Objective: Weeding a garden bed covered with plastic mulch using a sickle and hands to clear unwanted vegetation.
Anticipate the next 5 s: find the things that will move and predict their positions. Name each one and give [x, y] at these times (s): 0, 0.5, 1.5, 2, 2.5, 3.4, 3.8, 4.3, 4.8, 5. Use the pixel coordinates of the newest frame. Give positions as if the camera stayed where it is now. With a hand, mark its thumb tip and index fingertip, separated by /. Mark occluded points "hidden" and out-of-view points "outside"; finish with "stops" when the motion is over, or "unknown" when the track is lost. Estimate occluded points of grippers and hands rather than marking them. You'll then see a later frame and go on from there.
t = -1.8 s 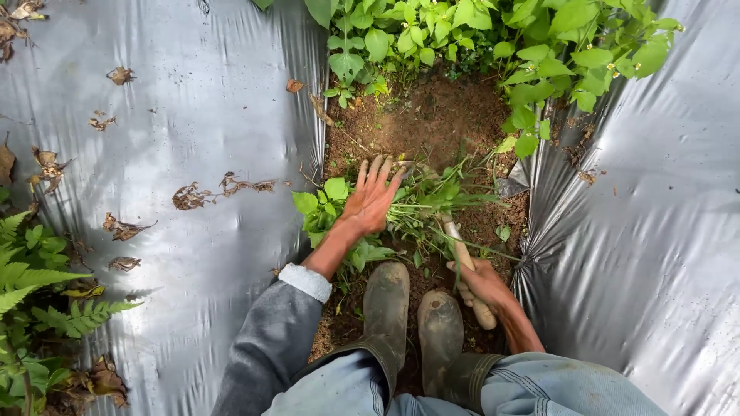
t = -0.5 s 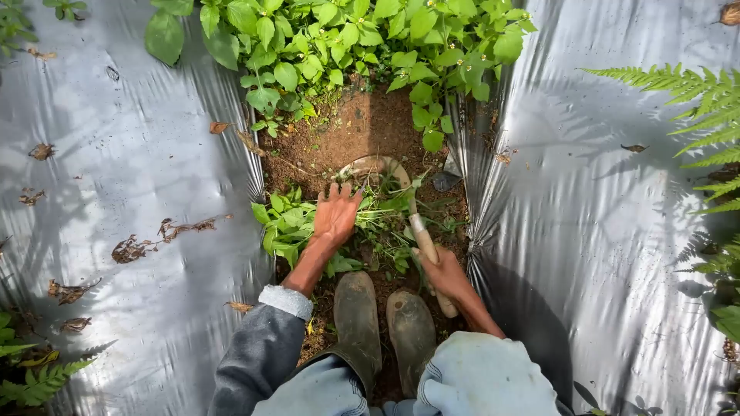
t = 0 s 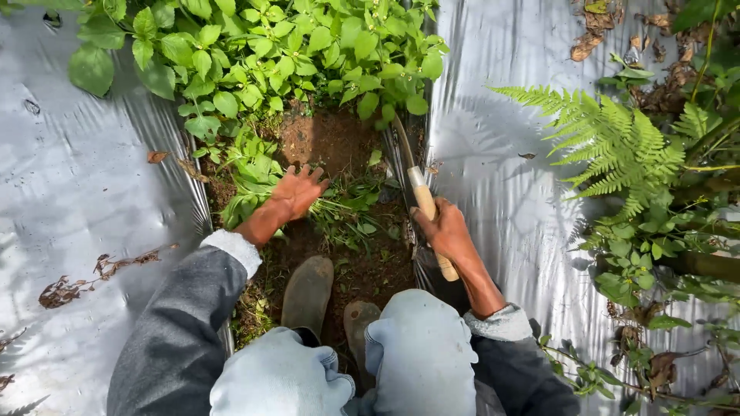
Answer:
sickle with wooden handle: [416, 179] [432, 146] [391, 189] [379, 204] [390, 179] [371, 193] [372, 198] [386, 160] [376, 173] [388, 157]
leafy weed with long branching stem: hidden hidden [321, 88] [315, 92] [307, 90] [257, 141] [255, 162] [278, 157] stops
left hand: [291, 169]/[312, 163] [334, 206]/[350, 192] [333, 148]/[337, 143] [324, 143]/[329, 140] [317, 141]/[325, 134] [291, 158]/[297, 157] [275, 174]/[273, 173] [320, 164]/[333, 160] [325, 175]/[339, 168] [335, 180]/[346, 175]
right hand: [411, 212]/[423, 215] [446, 179]/[451, 178] [365, 200]/[364, 205] [355, 213]/[353, 220] [362, 196]/[360, 201] [348, 212]/[347, 219] [352, 211]/[349, 219] [366, 176]/[364, 185] [359, 182]/[356, 190] [365, 172]/[365, 180]

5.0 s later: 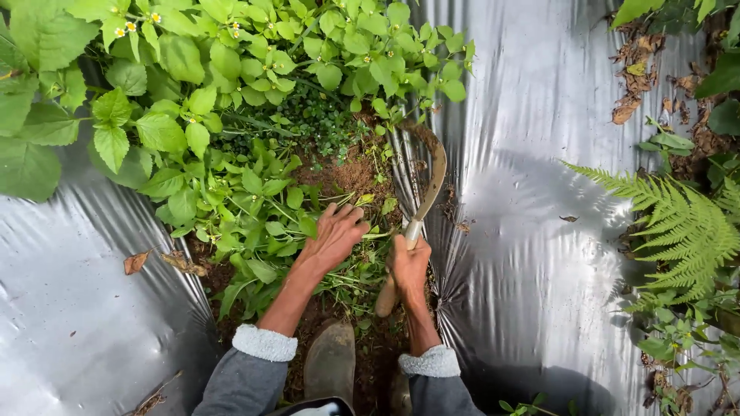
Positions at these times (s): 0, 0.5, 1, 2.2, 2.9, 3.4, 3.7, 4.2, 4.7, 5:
sickle with wooden handle: [417, 220] [421, 245] [421, 219] [400, 232] [396, 244] [419, 244] [403, 289] [411, 267] [380, 231] [382, 233]
bunch of cut green weeds: [303, 257] [303, 257] [303, 257] [303, 257] [303, 257] [303, 257] [303, 257] [303, 257] [280, 292] [280, 297]
small thin-stemmed weed: hidden [372, 146] [361, 173] [329, 255] [330, 253] hidden hidden hidden hidden hidden
left hand: [342, 234]/[354, 227] [369, 189]/[377, 139] [345, 178]/[373, 167] [337, 259]/[333, 237] [334, 255]/[338, 231] [360, 188]/[368, 174] [320, 230]/[333, 235] [332, 263]/[329, 210] [303, 295]/[293, 279] [304, 285]/[294, 274]
right hand: [392, 237]/[394, 248] [393, 263]/[393, 275] [394, 239]/[395, 247] [386, 250]/[386, 257] [381, 264]/[381, 275] [393, 267]/[399, 278] [383, 308]/[388, 319] [383, 295]/[385, 301] [378, 268]/[362, 278] [373, 260]/[358, 276]

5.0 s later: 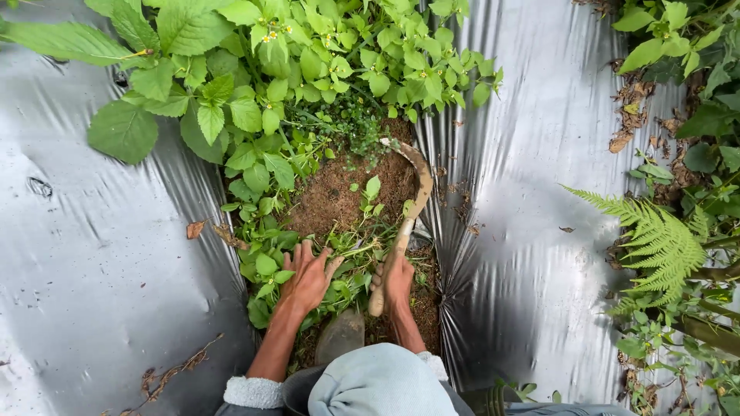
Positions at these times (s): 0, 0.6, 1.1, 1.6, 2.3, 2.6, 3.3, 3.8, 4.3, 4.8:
sickle with wooden handle: [407, 224] [391, 226] [400, 205] [397, 189] [401, 197] [396, 208] [385, 186] [381, 216] [395, 194] [373, 215]
bunch of cut green weeds: [314, 272] [340, 269] stops
left hand: [342, 260]/[328, 252] [341, 260]/[330, 250] [340, 264]/[334, 254] [335, 265]/[334, 256] [334, 267]/[335, 256] [333, 268]/[335, 258] [333, 270]/[335, 258] stops
right hand: [397, 248]/[381, 261] [392, 247]/[378, 263] [391, 233]/[377, 240] [385, 220]/[371, 228] [389, 221]/[376, 231] [388, 230]/[375, 239] [385, 212]/[370, 226] [383, 235]/[372, 253] [388, 220]/[376, 235] [378, 240]/[369, 254]

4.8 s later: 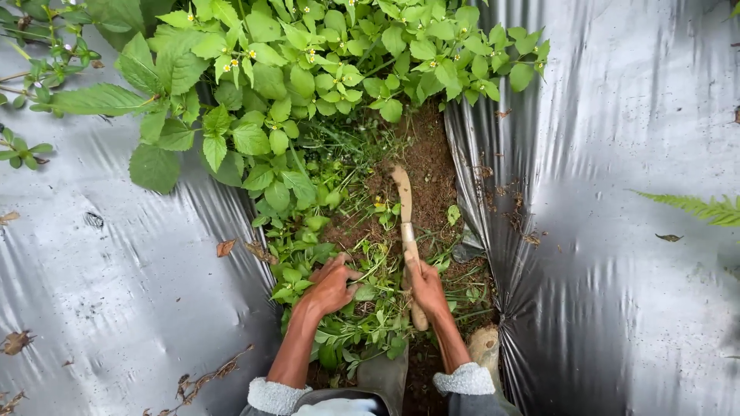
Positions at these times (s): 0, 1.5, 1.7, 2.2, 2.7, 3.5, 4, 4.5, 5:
sickle with wooden handle: [407, 231] [434, 205] [402, 227] [412, 200] [396, 216] [395, 188] [407, 180] [383, 203] [405, 184]
right hand: [413, 258]/[405, 273] [420, 239]/[411, 254] [407, 253]/[402, 273] [411, 231]/[402, 249] [402, 242]/[400, 260] [402, 211]/[396, 231] [401, 208]/[395, 226] [394, 225]/[391, 243] [399, 217]/[397, 236]

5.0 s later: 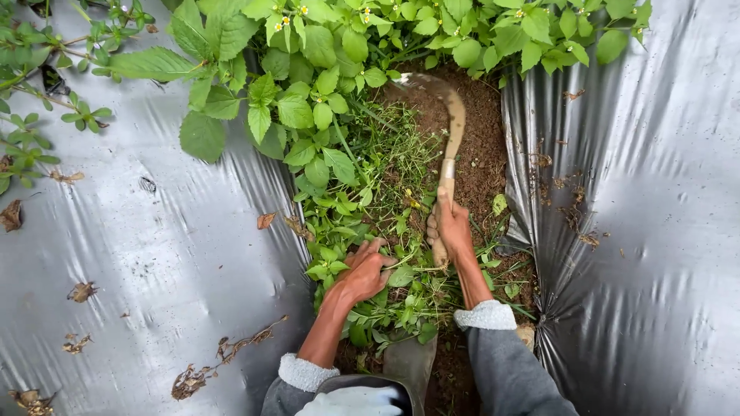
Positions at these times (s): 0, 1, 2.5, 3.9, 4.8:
sickle with wooden handle: [447, 169] [418, 240] [445, 230] [464, 137] [466, 129]
left hand: [390, 277]/[397, 264] [405, 268]/[405, 199] [371, 281]/[371, 259] [372, 280]/[374, 242] [392, 266]/[378, 226]
right hand: [438, 203]/[434, 223] [428, 277]/[431, 292] [452, 259]/[448, 276] [460, 163]/[448, 182] [454, 160]/[448, 182]

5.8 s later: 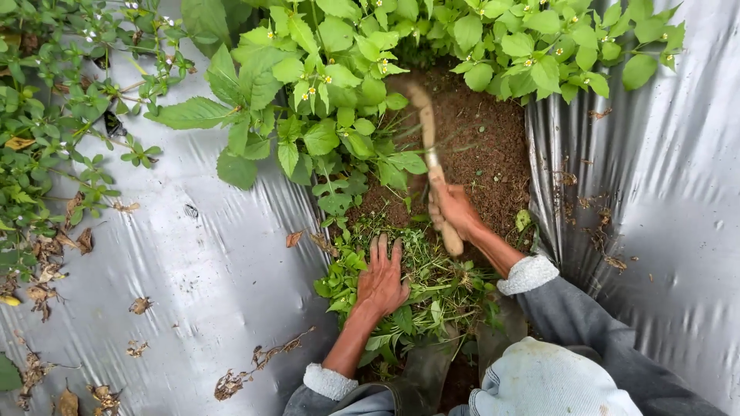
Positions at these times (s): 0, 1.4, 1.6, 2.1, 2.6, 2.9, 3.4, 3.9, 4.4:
sickle with wooden handle: [431, 158] [446, 190] [446, 147] [439, 174] [428, 179] [446, 161] [432, 214] [450, 229] [479, 172]
bunch of cut green weeds: [402, 287] [402, 287] [402, 287] [402, 287] [402, 287] [402, 287] [402, 287] [405, 270] [411, 266]
weed sprig with large serrated leaves: [240, 112] [240, 112] [240, 112] [240, 112] [240, 112] [240, 112] [240, 112] [240, 112] [277, 235]
left hand: [406, 283]/[398, 242] [405, 286]/[392, 254] [405, 285]/[394, 252] [406, 285]/[394, 253] [407, 284]/[394, 254] [405, 282]/[394, 252] [405, 284]/[391, 258] [405, 227]/[400, 205] [319, 172]/[312, 172]
right hand: [438, 178]/[434, 200] [455, 207]/[455, 230] [450, 179]/[446, 201] [447, 193]/[447, 218] [444, 200]/[439, 223] [449, 201]/[455, 217] [448, 235]/[457, 255] [472, 250]/[467, 263] [476, 206]/[479, 216]

